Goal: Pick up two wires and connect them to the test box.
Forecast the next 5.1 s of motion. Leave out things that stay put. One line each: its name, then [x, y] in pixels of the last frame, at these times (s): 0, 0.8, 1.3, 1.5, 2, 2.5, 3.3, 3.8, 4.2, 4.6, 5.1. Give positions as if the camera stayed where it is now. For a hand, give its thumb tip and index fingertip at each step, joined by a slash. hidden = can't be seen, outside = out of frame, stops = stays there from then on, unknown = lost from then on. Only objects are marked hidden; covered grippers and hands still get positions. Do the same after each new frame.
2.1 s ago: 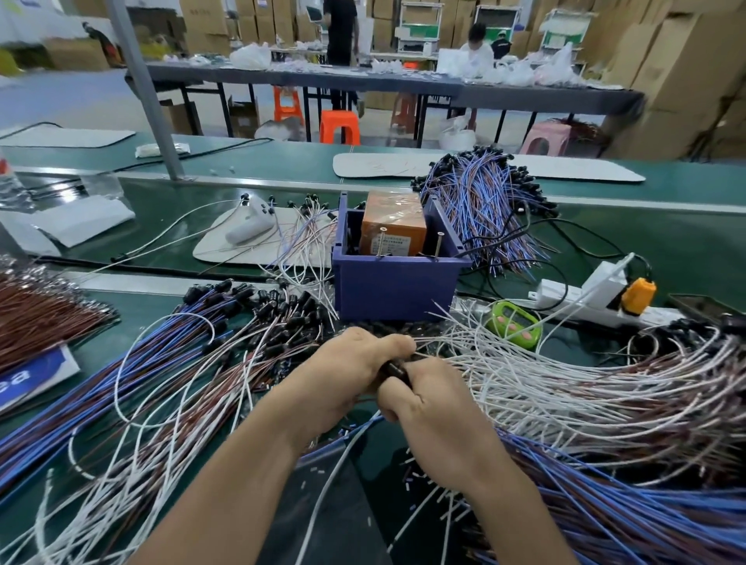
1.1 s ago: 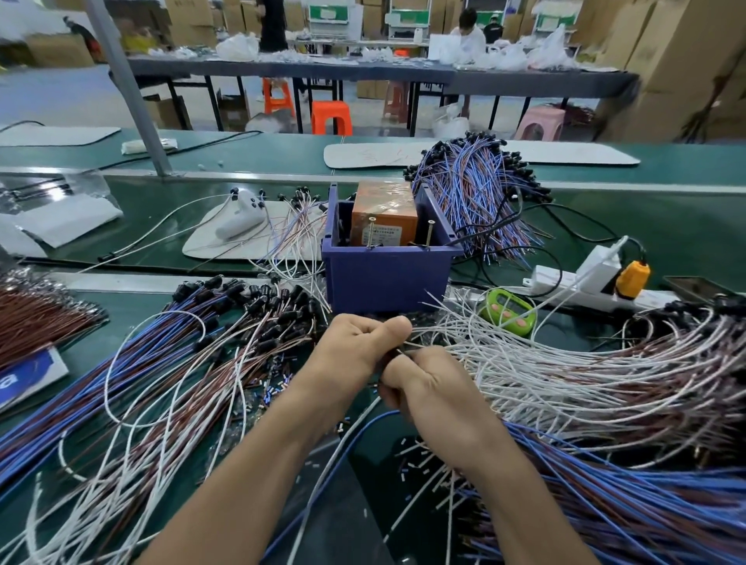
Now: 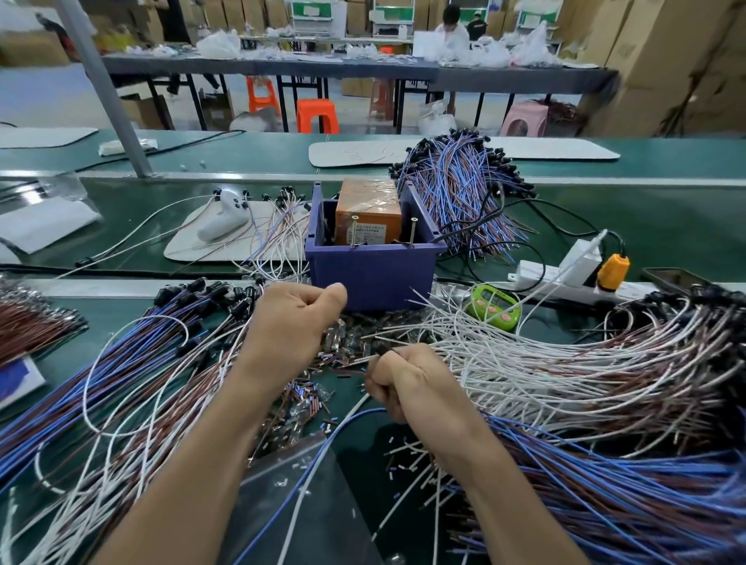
blue and brown wire pair with black connector: [364, 414] [348, 414] [349, 412] [350, 410] [353, 408] [360, 399] [363, 391] [355, 391] [360, 391] stops
left hand: [347, 285]/[308, 332] [312, 288]/[319, 282] [288, 270]/[294, 272] [289, 278]/[278, 269] [293, 247]/[287, 256] [362, 312]/[372, 290] [395, 337]/[377, 319] [393, 337]/[386, 326] [395, 348]/[390, 331] [391, 355]/[392, 330] [383, 355]/[392, 343]
right hand: [373, 378]/[380, 402] [359, 389]/[373, 416] [361, 386]/[372, 412] [360, 385]/[371, 410] [363, 381]/[371, 407] [363, 356]/[355, 375] [359, 368]/[354, 369] [354, 370]/[367, 378] [358, 365]/[351, 369] [363, 360]/[354, 362] [378, 370]/[350, 358]

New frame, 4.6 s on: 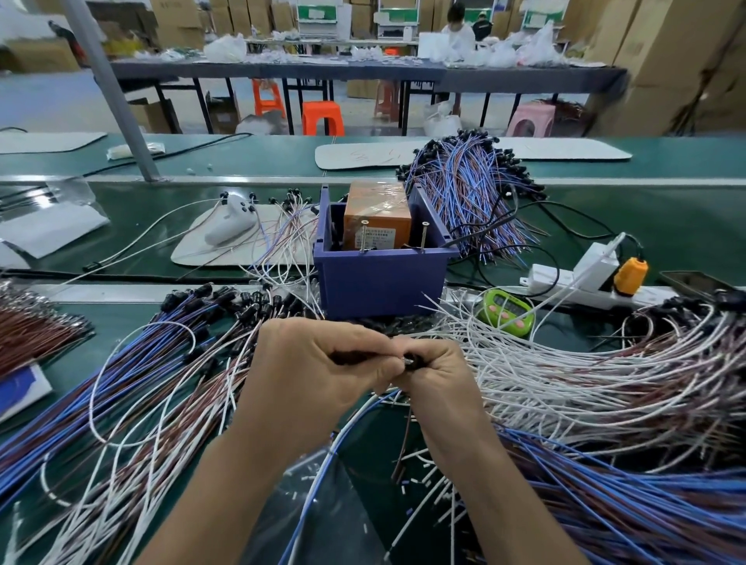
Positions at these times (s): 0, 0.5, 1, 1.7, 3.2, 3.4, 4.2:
blue and brown wire pair with black connector: [375, 402] [375, 404] [373, 411] [368, 412] [443, 475] [445, 475] [432, 436]
left hand: [404, 366]/[404, 340] [395, 365]/[404, 354] [392, 380]/[405, 370] [403, 371]/[398, 342] [445, 467]/[425, 477] [459, 467]/[449, 479] [371, 315]/[366, 322]
right hand: [373, 369]/[364, 372] [389, 379]/[359, 367] [391, 389]/[381, 403] [377, 374]/[366, 392] [370, 364]/[379, 390] unknown

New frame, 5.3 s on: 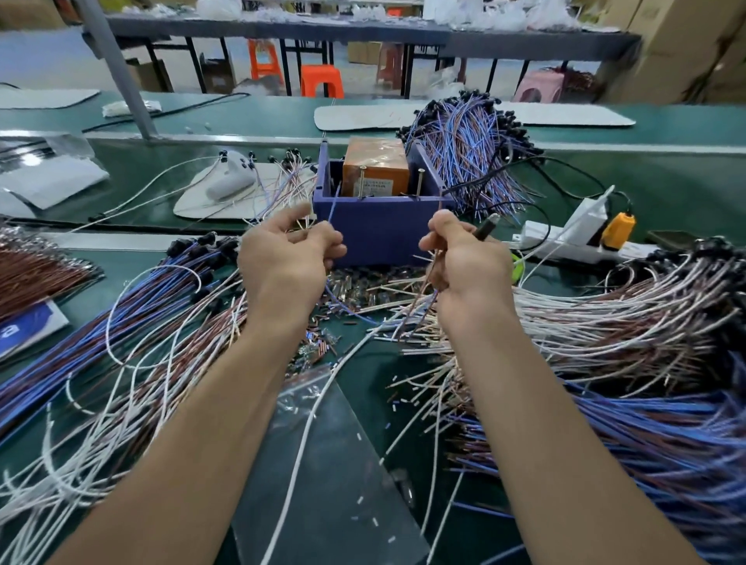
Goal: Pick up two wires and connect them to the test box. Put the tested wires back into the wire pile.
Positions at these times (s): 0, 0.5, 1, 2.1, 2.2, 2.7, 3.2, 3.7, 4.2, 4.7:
blue and brown wire pair with black connector: [394, 325] [393, 315] [392, 307] [394, 313] [394, 313] [393, 314] [400, 310] [448, 289] [717, 417] [712, 440]
left hand: [326, 225]/[317, 211] [326, 218]/[331, 221] [334, 221]/[340, 225] [344, 229]/[351, 233] [344, 228]/[350, 233] [344, 227]/[349, 232] [333, 222]/[340, 227] [415, 241]/[434, 241] [535, 306]/[528, 321] [548, 386]/[555, 382]
right hand: [433, 220]/[435, 230] [437, 228]/[426, 228] [435, 223]/[438, 229] [429, 225]/[429, 238] [426, 227]/[426, 237] [427, 230]/[427, 237] [441, 230]/[446, 238] [432, 248]/[444, 251] outside outside

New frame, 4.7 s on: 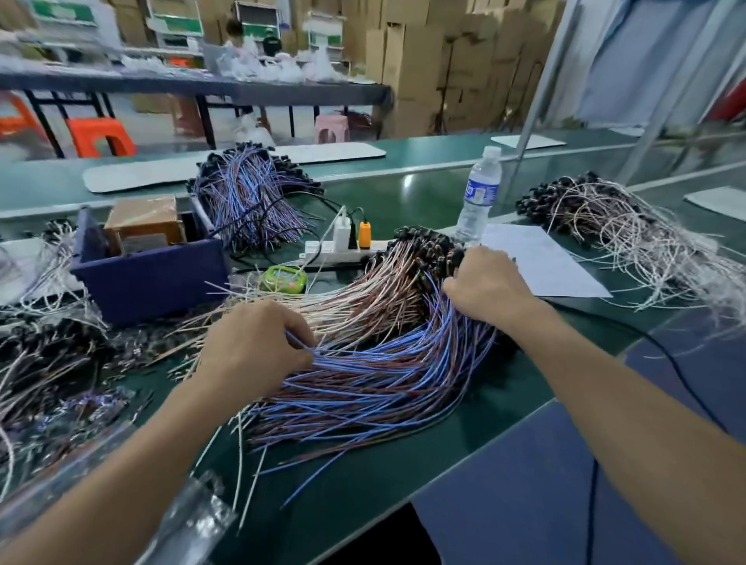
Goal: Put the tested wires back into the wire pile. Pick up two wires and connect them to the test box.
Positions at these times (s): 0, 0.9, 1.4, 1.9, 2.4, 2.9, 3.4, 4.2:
blue and brown wire pair with black connector: hidden hidden hidden outside outside [28, 280] [144, 360] [211, 360]
left hand: [315, 356]/[312, 351] [179, 350]/[190, 341] outside outside outside outside [93, 328]/[95, 317] [141, 325]/[140, 312]
right hand: [453, 280]/[469, 284] [199, 341]/[192, 342] [15, 357]/outside outside outside [148, 206]/[120, 206] [121, 321]/[110, 327] [190, 338]/[190, 345]

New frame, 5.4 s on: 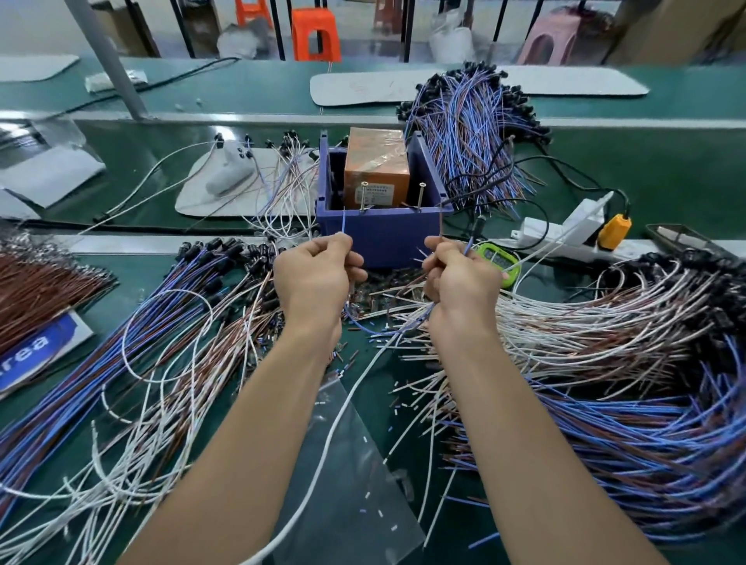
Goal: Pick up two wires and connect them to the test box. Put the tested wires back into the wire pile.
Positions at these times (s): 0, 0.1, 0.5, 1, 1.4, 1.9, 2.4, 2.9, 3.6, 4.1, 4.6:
blue and brown wire pair with black connector: [399, 332] [400, 332] [403, 327] [405, 328] [405, 328] [408, 338] [481, 361] [634, 428] hidden hidden hidden
white and brown wire pair with black connector: hidden hidden hidden hidden hidden hidden hidden hidden hidden [251, 325] [270, 336]
left hand: [345, 242]/[353, 250] [347, 241]/[355, 249] [351, 233]/[361, 244] [357, 234]/[367, 244] [361, 236]/[368, 245] [364, 238]/[372, 246] [482, 299]/[479, 314] [525, 364]/[516, 392] [404, 322]/[393, 339] [239, 320]/[239, 316] [228, 310]/[224, 301]
right hand: [438, 253]/[425, 247] [436, 251]/[424, 247] [430, 242]/[422, 248] [431, 245]/[424, 251] [428, 239]/[423, 247] [430, 252]/[424, 257] [504, 317]/[489, 324] [716, 377]/[707, 397] [417, 325]/[427, 330] [264, 314]/[275, 321] [270, 294]/[281, 327]

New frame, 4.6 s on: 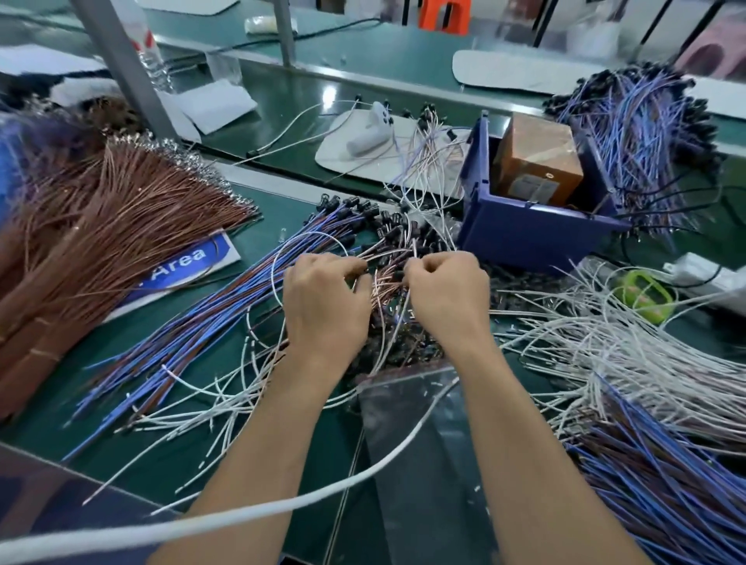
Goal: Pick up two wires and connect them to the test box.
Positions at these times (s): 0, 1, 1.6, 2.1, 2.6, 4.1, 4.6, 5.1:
white and brown wire pair with black connector: [402, 305] [572, 322] [550, 310] [528, 314] [557, 305] [545, 308] [535, 323] [539, 336]
left hand: [369, 270]/[364, 260] [548, 324]/[571, 319] [464, 306]/[473, 288] [392, 263]/[398, 248] [485, 251]/[500, 261] [494, 225]/[513, 226] [501, 237]/[523, 225] [521, 258]/[538, 246]
right hand: [412, 264]/[416, 300] [613, 297]/[650, 241] [633, 311]/[637, 332] [666, 307]/[665, 319] [621, 315]/[620, 318] [662, 253]/[653, 280] [615, 275]/[617, 288] [626, 284]/[631, 291]

